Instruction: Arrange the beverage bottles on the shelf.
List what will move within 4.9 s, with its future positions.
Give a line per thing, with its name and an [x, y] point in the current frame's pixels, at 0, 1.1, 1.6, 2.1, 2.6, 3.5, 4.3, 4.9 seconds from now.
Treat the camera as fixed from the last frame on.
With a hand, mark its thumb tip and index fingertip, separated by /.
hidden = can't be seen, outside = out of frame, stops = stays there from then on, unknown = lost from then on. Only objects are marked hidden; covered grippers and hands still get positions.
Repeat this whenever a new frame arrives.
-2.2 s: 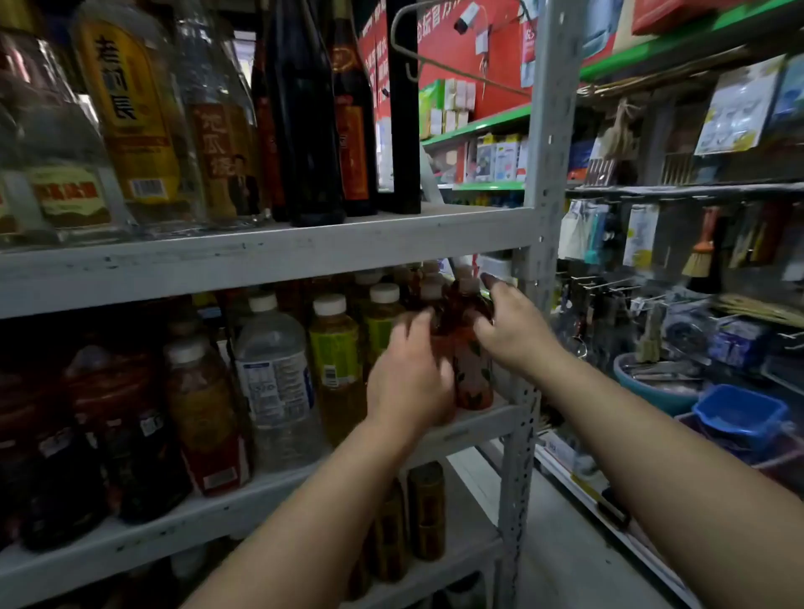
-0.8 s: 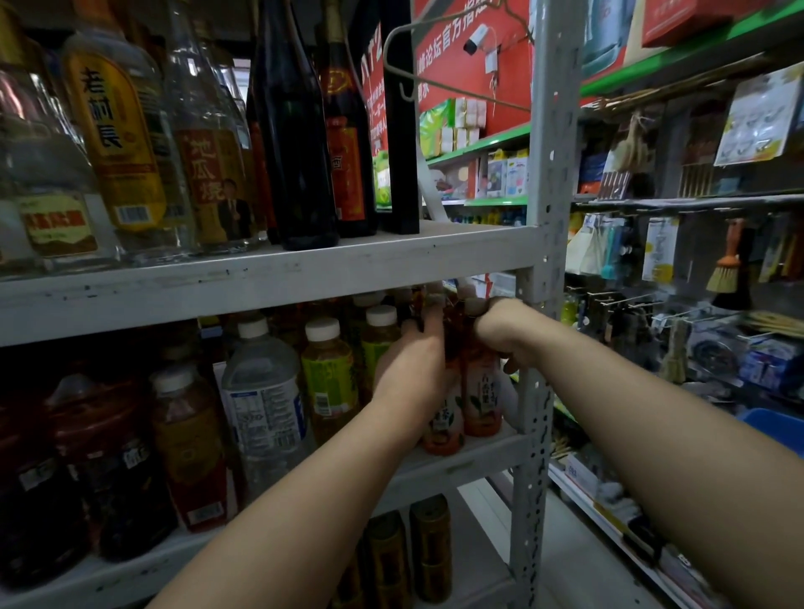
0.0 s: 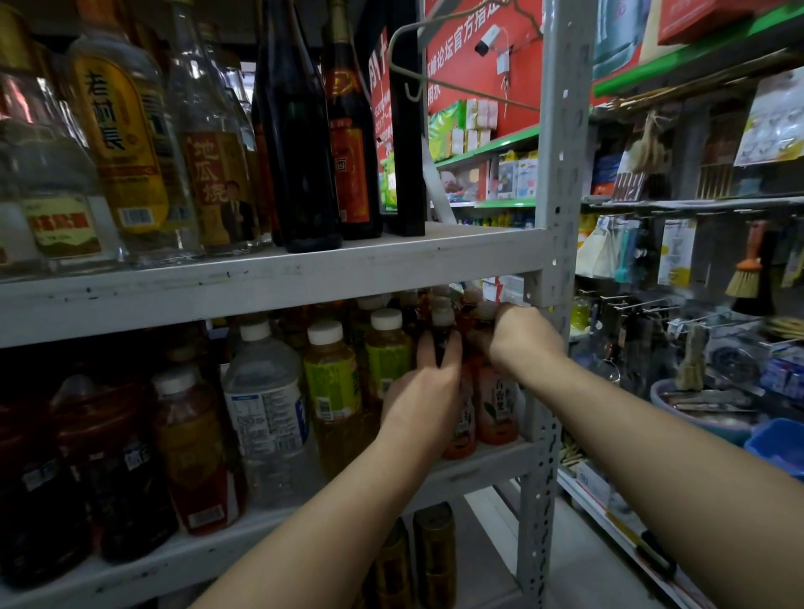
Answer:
jasmine tea bottle with green label: [388, 364] [390, 389] [390, 390] [388, 391] [389, 388] [398, 393] [399, 385] [399, 385]
jasmine tea bottle with green label: [337, 399] [337, 399] [343, 418] [335, 415] [342, 408] [344, 410] [339, 399] [339, 399]
left hand: [457, 386]/[450, 327] [313, 367]/[309, 338] [354, 363]/[321, 320] [332, 367]/[317, 328] [341, 366]/[322, 304] [348, 380]/[312, 300] outside/[303, 603] [288, 605]/[287, 567]
right hand: [474, 333]/[489, 328] [370, 313]/[394, 315] [368, 322]/[369, 304] [361, 335]/[374, 310] [371, 332]/[372, 314] [379, 332]/[382, 318] [451, 525]/[448, 500] [422, 518]/[421, 513]

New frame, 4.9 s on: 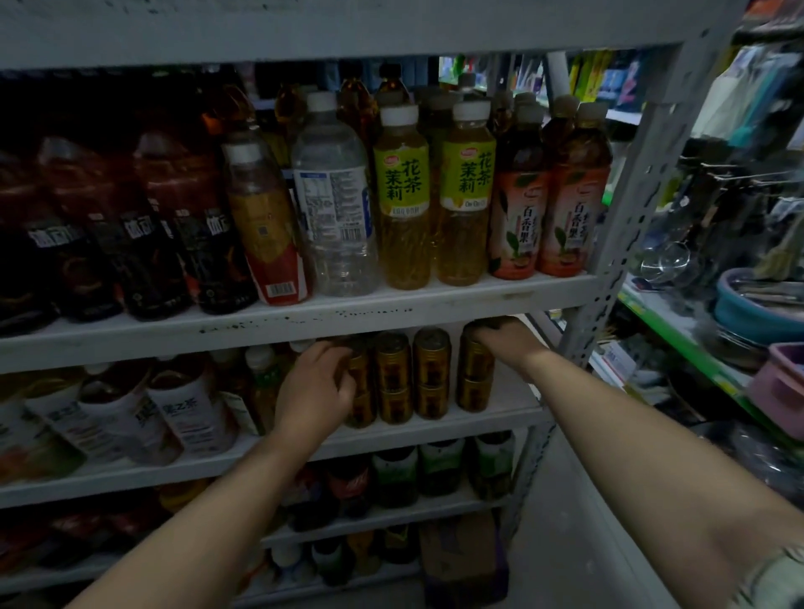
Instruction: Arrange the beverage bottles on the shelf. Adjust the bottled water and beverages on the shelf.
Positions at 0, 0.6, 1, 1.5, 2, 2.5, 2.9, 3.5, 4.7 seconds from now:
clear water bottle with blue label: [335, 200] [335, 200] [335, 200] [335, 200] [335, 200] [335, 200] [335, 200] [335, 200] [345, 213]
left hand: [347, 369]/[345, 346] [339, 373]/[340, 349] [332, 389]/[334, 367] [313, 412]/[313, 397] [345, 363]/[341, 345] [358, 354]/[351, 359] [346, 356]/[340, 369] [328, 363]/[348, 357] [281, 273]/[245, 242]
right hand: [466, 330]/[465, 327] [465, 341]/[472, 327] [468, 348]/[477, 337] [465, 383]/[474, 361] [470, 385]/[498, 359] [398, 422]/[396, 408] [333, 433]/[350, 416] [318, 444]/[365, 404] [321, 124]/[317, 113]

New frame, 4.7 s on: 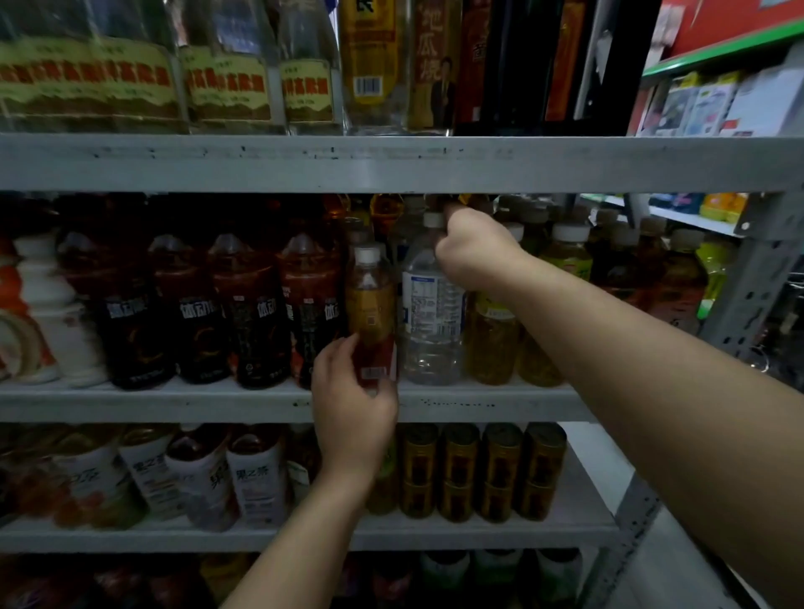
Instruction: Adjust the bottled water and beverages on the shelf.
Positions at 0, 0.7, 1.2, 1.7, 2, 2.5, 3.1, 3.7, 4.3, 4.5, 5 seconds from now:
clear water bottle with blue label: [432, 304] [443, 309] [451, 308] [444, 307] [438, 307] [438, 307] [435, 305] [438, 304] stops
amber drink bottle with gold and red label: [372, 314] [377, 291] [375, 334] [383, 323] [380, 320] [380, 321] [376, 324] [384, 325] [365, 313] stops
left hand: [384, 362]/[356, 330] [394, 310]/[358, 263] [393, 270]/[373, 240] [389, 274]/[385, 238] [390, 276]/[385, 239] [390, 279]/[391, 231] [381, 278]/[375, 234] [403, 298]/[391, 229] [352, 359]/[348, 314] [296, 368]/[282, 344] [259, 336]/[210, 300]
right hand: [439, 238]/[434, 228] [428, 219]/[449, 225] [449, 225]/[459, 237] [432, 239]/[455, 239] [410, 237]/[451, 241] [403, 269]/[436, 244] [405, 263]/[436, 236] [414, 260]/[438, 233] [426, 334]/[464, 236] [422, 333]/[461, 237] [267, 242]/[315, 209]

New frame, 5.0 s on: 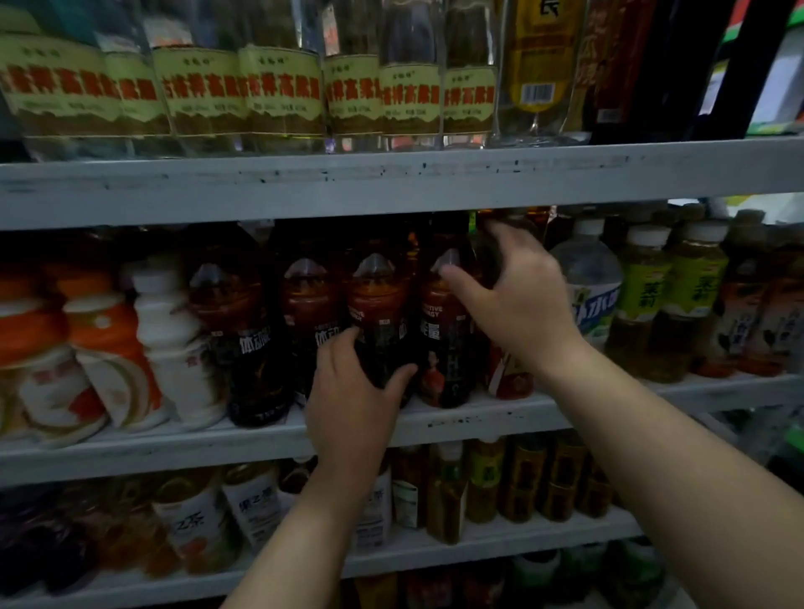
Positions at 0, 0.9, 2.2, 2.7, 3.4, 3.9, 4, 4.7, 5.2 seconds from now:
dark energy drink bottle with black label: [241, 334] [241, 334] [241, 334] [241, 334] [241, 334] [227, 332] [227, 333] [208, 337] outside
left hand: [415, 360]/[354, 325] [430, 354]/[355, 307] [359, 375]/[311, 358] [344, 382]/[288, 352] [337, 376]/[279, 328] [277, 364]/[202, 346] [270, 366]/[205, 344] [286, 385]/[207, 333] [193, 392]/[156, 379]
right hand: [445, 263]/[477, 224] [425, 257]/[452, 235] [414, 291]/[419, 249] [284, 259]/[302, 264] [270, 262]/[307, 261] [299, 281]/[321, 245] [300, 283]/[320, 247] [290, 338]/[288, 297] [150, 313]/[132, 251]

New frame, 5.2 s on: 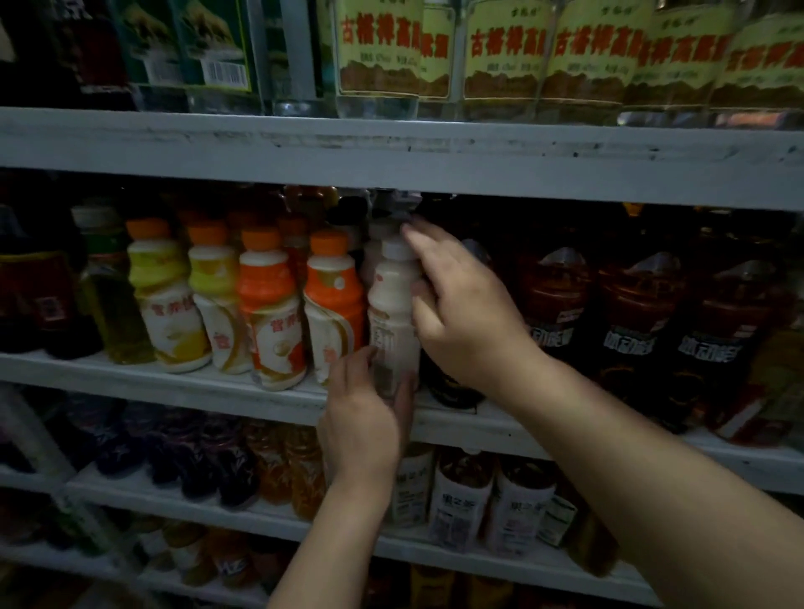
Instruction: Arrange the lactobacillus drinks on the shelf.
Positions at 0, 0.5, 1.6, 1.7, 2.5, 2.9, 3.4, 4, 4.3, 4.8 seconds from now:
white yogurt drink bottle with white cap: [394, 316] [393, 321] [352, 342] stops
orange and white yogurt drink bottle: [334, 308] [334, 308] [329, 312] [329, 313] [333, 316] [327, 320] [329, 317] [323, 326] [321, 313] [321, 313]
yellow and white yogurt drink bottle: [220, 299] [220, 299] [220, 299] [220, 299] [220, 299] [220, 299] [220, 299] [215, 298] [197, 295] [207, 303]
left hand: [410, 367]/[373, 347] [410, 376]/[374, 337] [310, 375]/[303, 347] [311, 371]/[305, 339] [286, 355]/[244, 322] [287, 356]/[274, 309] [295, 352]/[279, 313] [209, 345]/[201, 329] [201, 332]/[202, 317] [174, 352]/[153, 337]
right hand: [413, 285]/[403, 220] [382, 251]/[384, 248] [281, 235]/[329, 227] [277, 234]/[322, 225] [303, 244]/[313, 227] [288, 239]/[304, 238] [302, 243]/[308, 242] [294, 239]/[314, 222] [167, 230]/[182, 224] [174, 229]/[202, 223]

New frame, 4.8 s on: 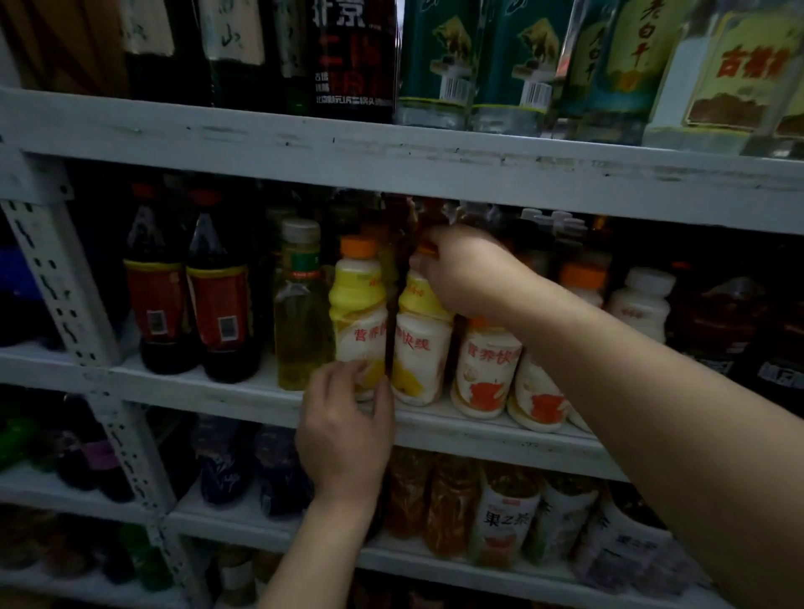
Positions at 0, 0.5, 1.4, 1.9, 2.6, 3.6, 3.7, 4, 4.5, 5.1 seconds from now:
yellow and white yogurt drink bottle: [422, 329] [417, 326] [406, 315] [218, 270] stops
pale green tea bottle with white cap: [303, 308] [303, 308] [301, 306] [267, 293] [259, 303] [208, 316] stops
dark herbal tea bottle with red label: [220, 291] [220, 291] [220, 291] [220, 291] [220, 291] [223, 289] [230, 291] [244, 294] [233, 291] [232, 293]
left hand: [382, 380]/[360, 363] [370, 361]/[332, 323] [319, 354]/[278, 335] [298, 345]/[267, 296] [271, 357]/[260, 317] [214, 346]/[189, 311] [218, 355]/[200, 318] [207, 355]/[192, 333] [172, 318]/[142, 285] [172, 323]/[162, 287]
right hand: [409, 250]/[418, 243] [413, 255]/[416, 234] [409, 261]/[417, 235] [293, 237]/[293, 209] [249, 235]/[281, 220] [193, 217]/[231, 210] [167, 219]/[221, 215] [195, 235]/[223, 224] [188, 229]/[207, 223] [181, 223]/[202, 216]

